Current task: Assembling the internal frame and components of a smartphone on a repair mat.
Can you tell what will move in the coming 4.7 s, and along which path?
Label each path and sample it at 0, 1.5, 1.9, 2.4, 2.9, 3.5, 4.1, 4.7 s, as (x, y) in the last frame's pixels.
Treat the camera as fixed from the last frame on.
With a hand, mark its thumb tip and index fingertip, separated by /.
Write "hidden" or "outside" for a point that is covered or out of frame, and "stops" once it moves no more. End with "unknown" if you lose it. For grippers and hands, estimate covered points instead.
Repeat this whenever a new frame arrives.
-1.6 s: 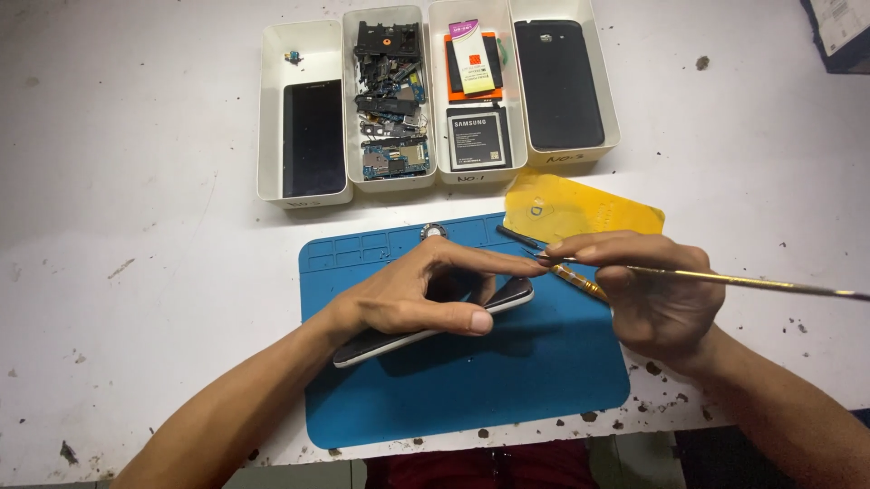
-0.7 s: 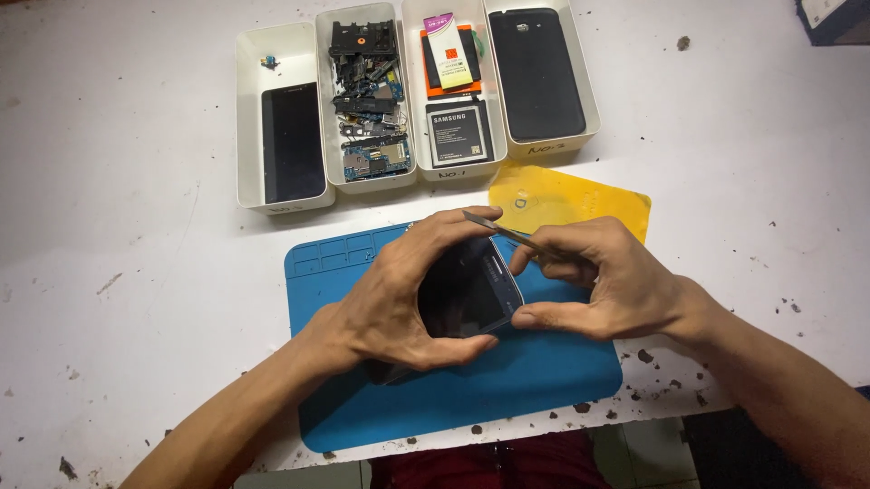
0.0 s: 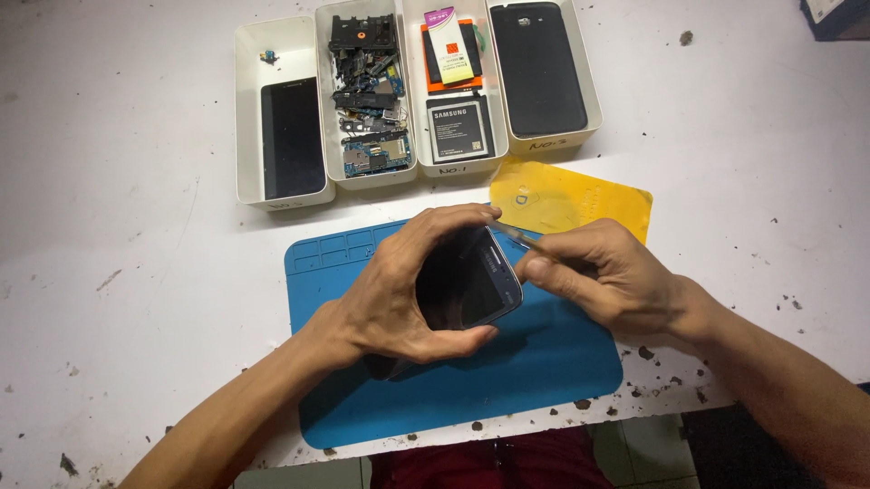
Samsung smartphone with white rear frame: (454, 293) (452, 287) (445, 285) (436, 283) (435, 282) (435, 281) (446, 288) (442, 288)
thin metal pry spatula: (541, 249) (700, 268) (706, 287) (676, 233) (690, 259) (707, 263) (699, 243) (650, 237)
left hand: (491, 331)/(485, 218) (491, 313)/(484, 219) (486, 310)/(472, 214) (481, 310)/(466, 211) (481, 305)/(466, 207) (482, 308)/(463, 209) (492, 321)/(468, 215) (490, 325)/(459, 214)
right hand: (528, 273)/(516, 289) (580, 299)/(544, 287) (586, 303)/(542, 288) (601, 263)/(539, 262) (595, 285)/(544, 283) (604, 282)/(555, 278) (599, 262)/(541, 265) (596, 253)/(539, 256)

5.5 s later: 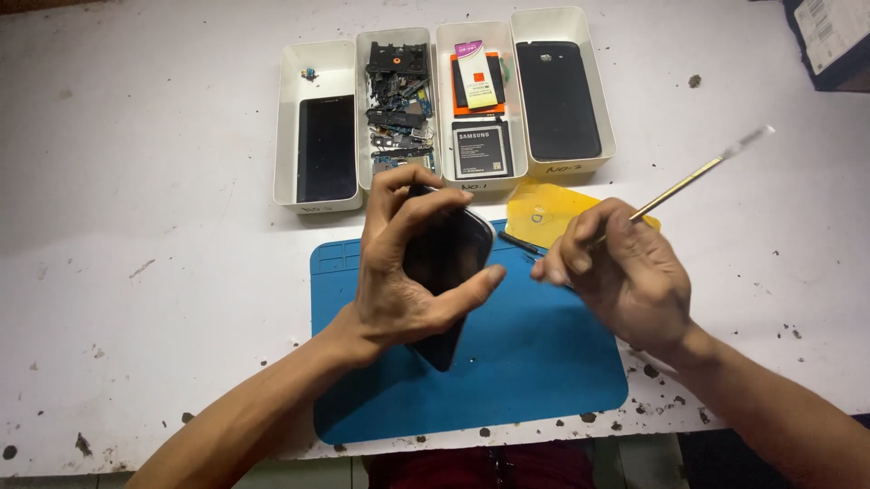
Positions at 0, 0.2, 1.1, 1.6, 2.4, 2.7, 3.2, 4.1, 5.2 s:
Samsung smartphone with white rear frame: (446, 278) (454, 296) (471, 252) (463, 257) (470, 285) (481, 301) (499, 307) (500, 290) (478, 286)
thin metal pry spatula: (661, 198) (541, 255) (550, 228) (538, 230) (542, 262) (550, 321) (580, 330) (560, 322) (564, 329)
left hand: (498, 271)/(468, 198) (498, 245)/(458, 196) (405, 218)/(396, 235) (422, 254)/(417, 190) (426, 270)/(437, 246) (431, 287)/(451, 263) (453, 293)/(472, 269) (460, 301)/(477, 287) (417, 312)/(430, 280)
right hand: (614, 219)/(581, 244) (523, 303)/(507, 293) (516, 274)/(501, 266) (510, 279)/(492, 251) (523, 290)/(488, 267) (512, 316)/(493, 270) (533, 307)/(517, 286) (528, 294)/(514, 280) (543, 304)/(537, 281)

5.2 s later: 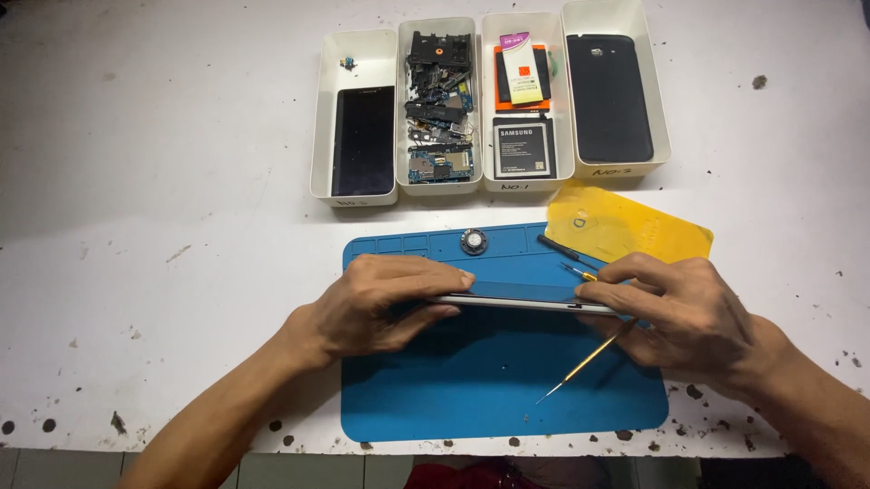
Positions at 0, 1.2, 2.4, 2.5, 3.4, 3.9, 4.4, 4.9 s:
Samsung smartphone with white rear frame: (523, 297) (513, 301) (506, 311) (505, 310) (503, 319) (501, 320) (501, 320) (508, 317)
thin metal pry spatula: (605, 345) (605, 369) (602, 311) (599, 305) (571, 313) (614, 270) (656, 207) (655, 203)
left hand: (452, 318)/(469, 286) (454, 323)/(473, 303) (426, 284)/(440, 274) (424, 278)/(439, 273) (423, 266)/(415, 256) (414, 251)/(389, 271) (427, 328)/(444, 250) (449, 376)/(473, 284)
right hand: (583, 316)/(578, 292) (572, 343)/(561, 305) (579, 319)/(562, 276) (577, 322)/(563, 271) (573, 382)/(555, 271) (611, 282)/(600, 254) (627, 256)/(606, 244) (632, 252)/(622, 240)

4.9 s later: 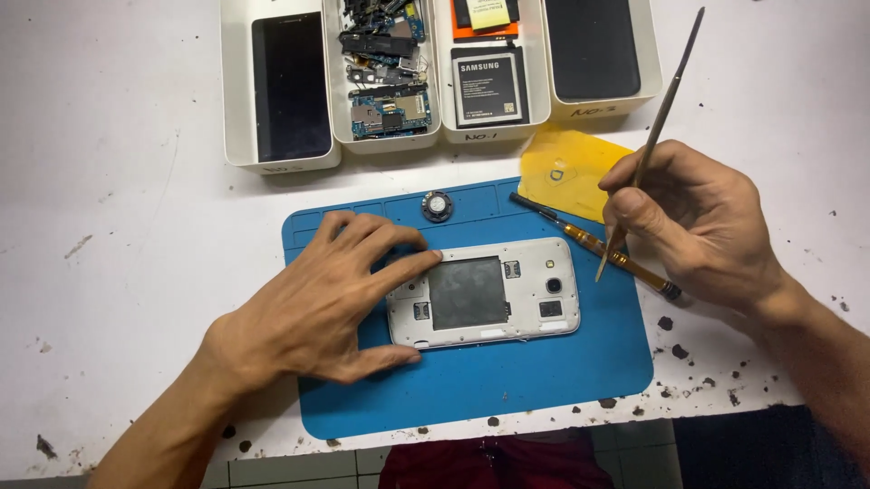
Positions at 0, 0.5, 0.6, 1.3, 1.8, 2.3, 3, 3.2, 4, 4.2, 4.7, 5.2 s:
thin metal pry spatula: (650, 144) (658, 156) (656, 161) (643, 259) (618, 234) (707, 150) (605, 212) (604, 214) (578, 213) stops
gold precision screwdriver: (618, 258) (618, 258) (618, 258) (618, 258) (618, 258) (618, 258) (618, 258) (618, 258) (597, 257) (614, 279) (620, 296) (652, 222)
left hand: (420, 361)/(440, 255) (406, 359)/(432, 257) (404, 357)/(428, 256) (409, 360)/(430, 254) (411, 359)/(429, 253) (412, 358)/(430, 253) (371, 244)/(377, 208) (365, 238)/(378, 225) (397, 367)/(422, 255) (395, 369)/(425, 259) (370, 241)/(370, 229) (380, 241)/(382, 231)
right hand: (622, 205)/(610, 190) (611, 213)/(601, 197) (609, 214)/(600, 197) (570, 297)/(577, 275) (558, 286)/(560, 263) (647, 205)/(632, 193) (606, 230)/(603, 188) (614, 231)/(609, 195) (599, 273)/(599, 244) (613, 267)/(601, 247) (641, 275)/(598, 262) (615, 261)/(595, 249)

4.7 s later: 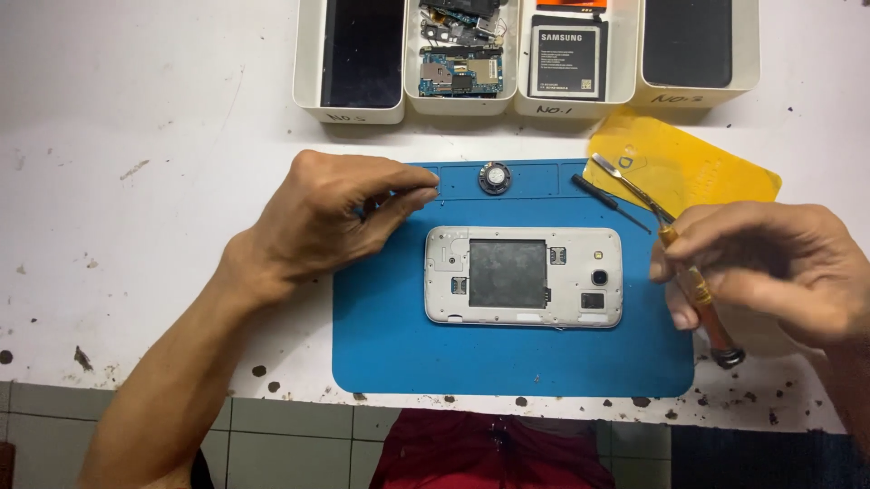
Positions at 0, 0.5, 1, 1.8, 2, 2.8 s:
gold precision screwdriver: (697, 289) (752, 213) (736, 186) (710, 195) (702, 203) (662, 239)
left hand: (432, 202)/(434, 189) (439, 204)/(443, 193) (445, 215)/(449, 202) (471, 340)/(503, 255) stops
right hand: (708, 276)/(666, 255) (688, 256)/(663, 242) (660, 238)/(669, 215) (654, 225)/(636, 218) (646, 235)/(636, 236) (610, 276)/(601, 255)

